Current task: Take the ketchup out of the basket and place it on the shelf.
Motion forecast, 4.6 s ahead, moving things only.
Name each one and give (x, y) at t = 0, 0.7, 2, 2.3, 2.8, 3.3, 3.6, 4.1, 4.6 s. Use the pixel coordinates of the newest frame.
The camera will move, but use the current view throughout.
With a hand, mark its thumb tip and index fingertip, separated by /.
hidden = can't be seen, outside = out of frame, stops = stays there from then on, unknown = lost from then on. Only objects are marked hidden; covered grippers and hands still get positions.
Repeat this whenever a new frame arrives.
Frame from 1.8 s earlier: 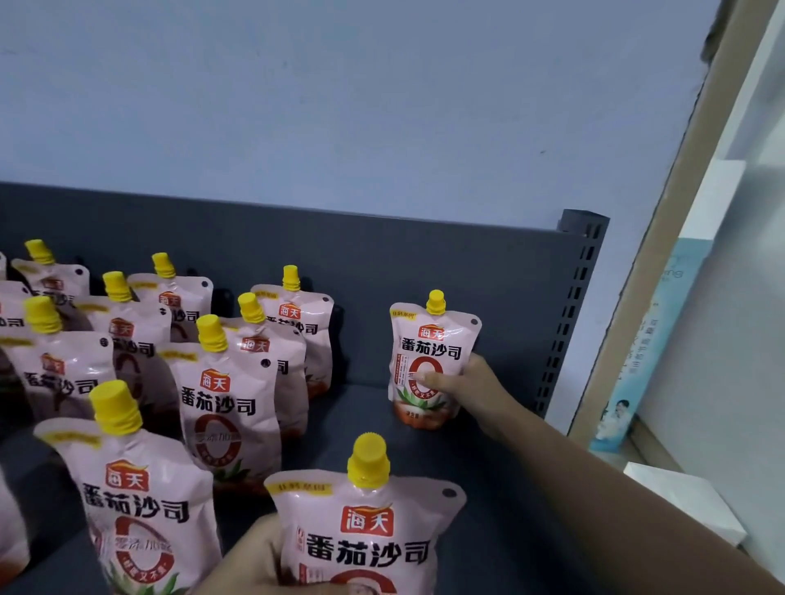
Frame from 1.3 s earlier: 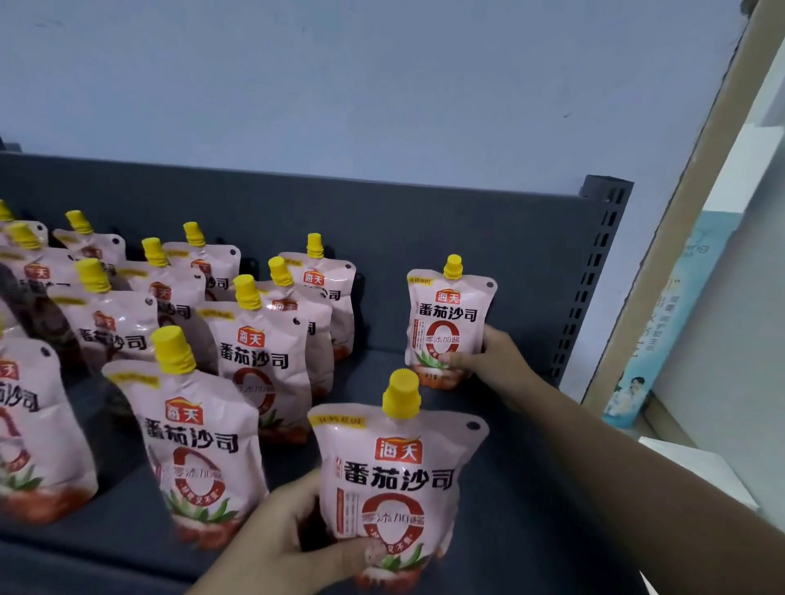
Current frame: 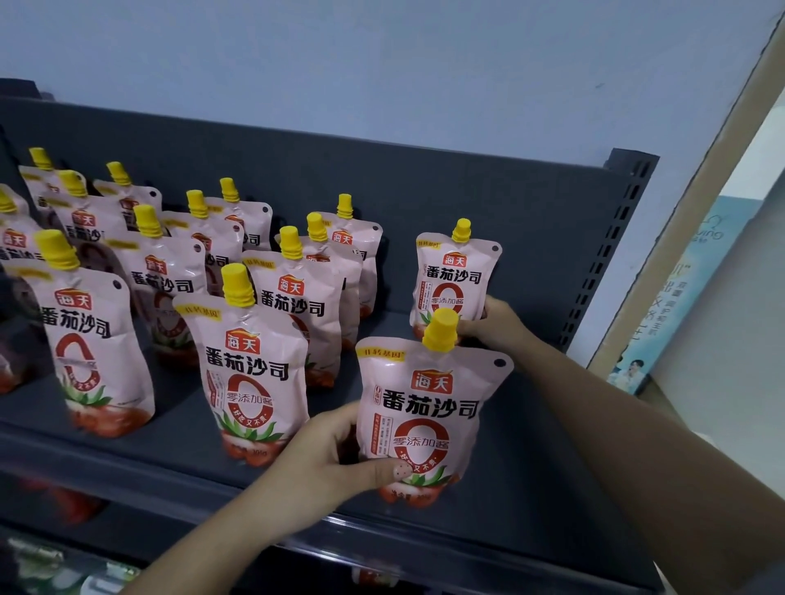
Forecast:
pink ketchup pouch with yellow cap: (451, 286) (453, 282) (459, 247) (459, 247) (459, 247) (459, 247) (459, 247) hidden hidden
pink ketchup pouch with yellow cap: (424, 421) (425, 420) (450, 315) (452, 308) (452, 309) (453, 311) (453, 311) hidden hidden
left hand: (412, 470)/(420, 425) (412, 470)/(420, 421) (437, 343)/(424, 326) (441, 344)/(427, 319) (450, 360)/(412, 319) (442, 405)/(422, 355) (409, 482)/(398, 416) outside unknown
right hand: (446, 324)/(449, 301) (447, 317)/(457, 296) (450, 353)/(458, 315) (451, 344)/(460, 308) (453, 361)/(472, 322) (452, 377)/(466, 367) (381, 422)/(369, 404) outside outside

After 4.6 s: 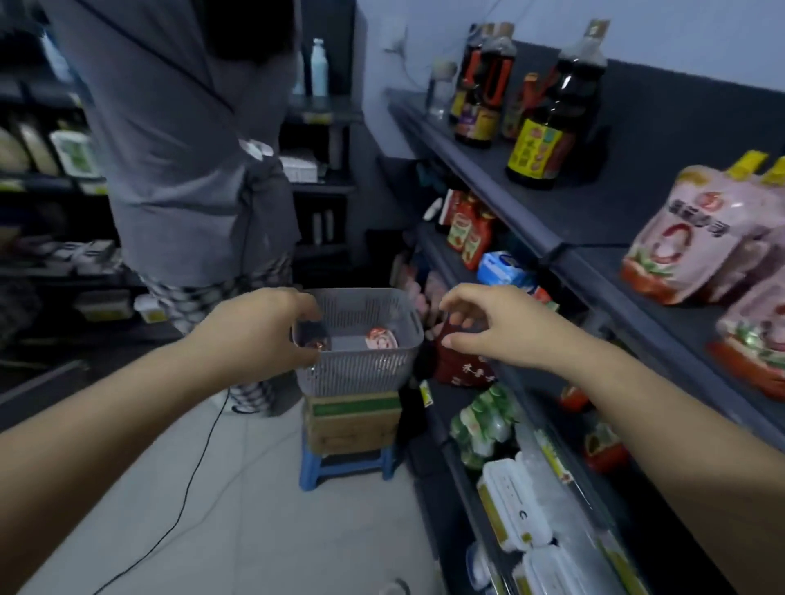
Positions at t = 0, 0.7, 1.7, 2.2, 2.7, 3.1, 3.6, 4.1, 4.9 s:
pink ketchup pouch with yellow cap: (381, 339) (381, 339) (381, 339) (381, 339) (380, 339) (374, 329) (377, 335) (385, 339) (385, 309)
pink ketchup pouch with yellow cap: (318, 345) (318, 345) (318, 345) (319, 358) (314, 358) (337, 344) (330, 355) (334, 356) (342, 313)
left hand: (323, 351)/(326, 312) (327, 299)/(328, 287) (325, 345)/(333, 342) (326, 358)/(320, 368) (324, 353)/(323, 359) (333, 341)/(332, 339) (329, 356)/(325, 360) (339, 359)/(334, 364) (347, 315)/(351, 319)
right hand: (442, 338)/(435, 309) (394, 275)/(392, 271) (380, 349)/(383, 351) (377, 365)/(382, 369) (377, 350)/(379, 350) (380, 324)/(380, 323) (380, 332)/(383, 328) (388, 329)/(387, 335) (370, 314)/(375, 314)

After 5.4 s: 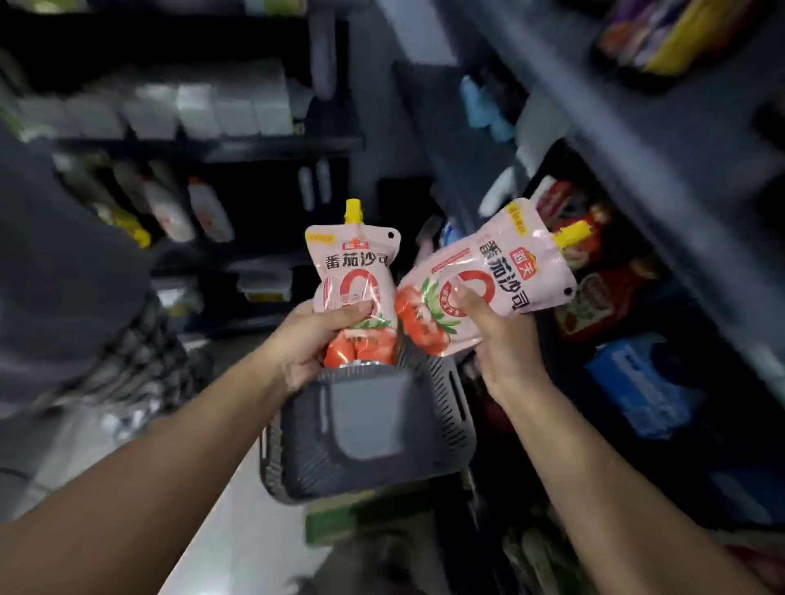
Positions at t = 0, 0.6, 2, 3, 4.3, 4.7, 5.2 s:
pink ketchup pouch with yellow cap: (357, 294) outside hidden hidden hidden hidden hidden
left hand: (373, 310)/(377, 297) outside unknown

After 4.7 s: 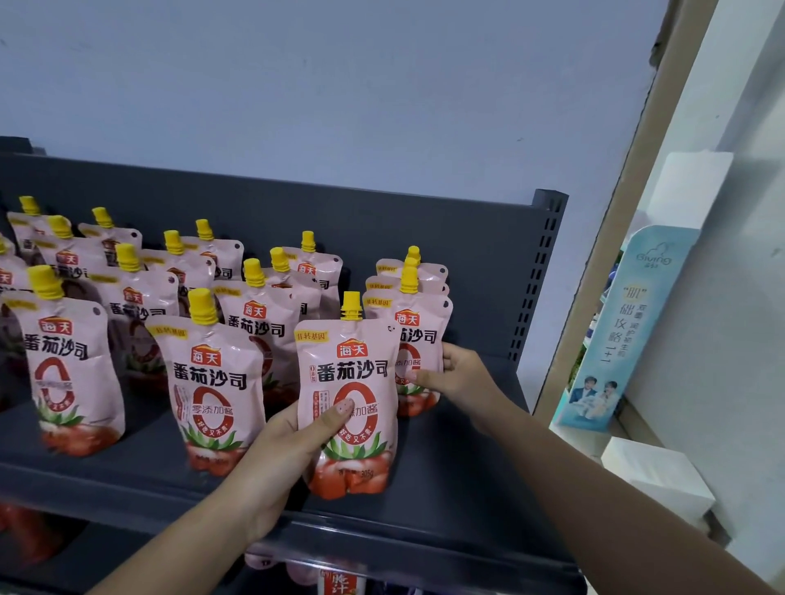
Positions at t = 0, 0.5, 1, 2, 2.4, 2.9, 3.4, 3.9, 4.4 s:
pink ketchup pouch with yellow cap: (412, 351) (412, 343) (395, 325) stops
pink ketchup pouch with yellow cap: (350, 406) (354, 416) (360, 414) (401, 405) (393, 406) (390, 410) (390, 411) (414, 366) (432, 377)
left hand: (353, 410)/(363, 402) (367, 430)/(369, 413) (370, 435)/(374, 406) (389, 467)/(392, 416) (381, 469)/(387, 416) (373, 484)/(383, 412) (374, 482)/(378, 408) (391, 467)/(370, 341) (385, 417)/(414, 373)
right hand: (406, 377)/(406, 354) (402, 376)/(403, 350) (449, 387)/(459, 365) (395, 464)/(399, 407) (391, 467)/(394, 414) (389, 469)/(387, 417) (388, 469)/(387, 420) (410, 428)/(414, 410) (456, 434)/(429, 406)

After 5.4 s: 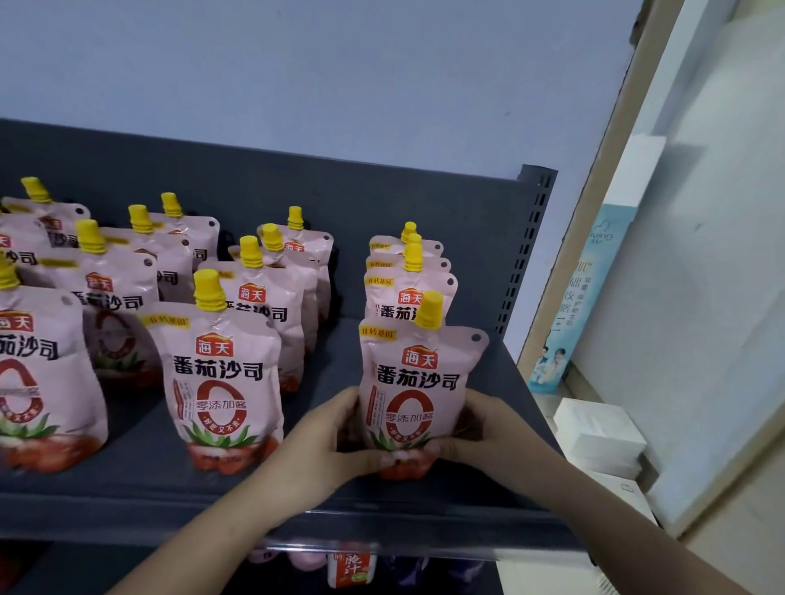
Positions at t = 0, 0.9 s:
left hand: (402, 457)/(398, 391) (384, 456)/(377, 388)
right hand: (421, 444)/(412, 401) (456, 459)/(452, 429)

